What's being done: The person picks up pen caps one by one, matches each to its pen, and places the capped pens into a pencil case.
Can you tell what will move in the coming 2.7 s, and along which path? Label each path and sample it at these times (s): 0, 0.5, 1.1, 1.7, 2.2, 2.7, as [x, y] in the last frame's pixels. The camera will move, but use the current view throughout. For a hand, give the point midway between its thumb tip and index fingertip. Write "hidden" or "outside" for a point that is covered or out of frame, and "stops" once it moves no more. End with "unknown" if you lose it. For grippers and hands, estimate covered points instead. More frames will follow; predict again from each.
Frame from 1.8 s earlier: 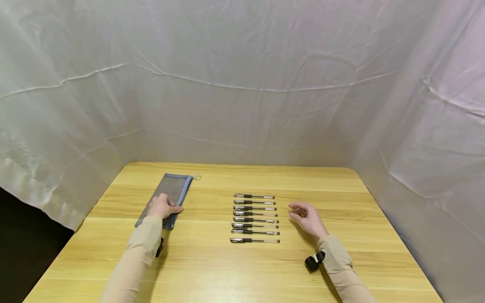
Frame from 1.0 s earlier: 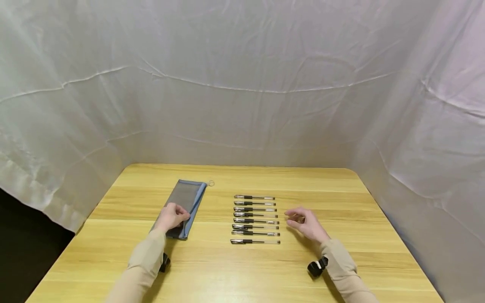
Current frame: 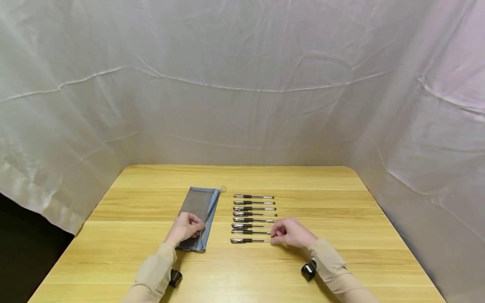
black gel pen: [255, 241] [255, 241] [255, 241] [255, 239] [255, 232] [256, 223]
right hand: [272, 241] [268, 242] [266, 243] [267, 242] [266, 239] [265, 233]

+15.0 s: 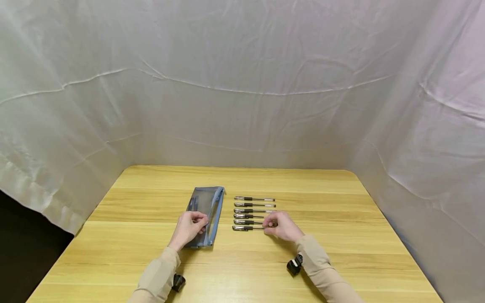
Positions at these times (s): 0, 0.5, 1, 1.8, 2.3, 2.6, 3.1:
black gel pen: [256, 228] [256, 228] [256, 229] [255, 229] [255, 227] [257, 222] [262, 211]

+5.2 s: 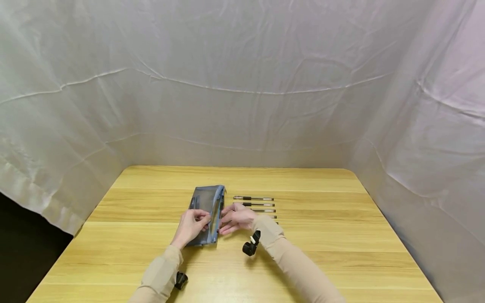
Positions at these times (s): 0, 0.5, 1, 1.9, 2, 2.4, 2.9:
right hand: [222, 217] [232, 217] [252, 219] [265, 223] stops

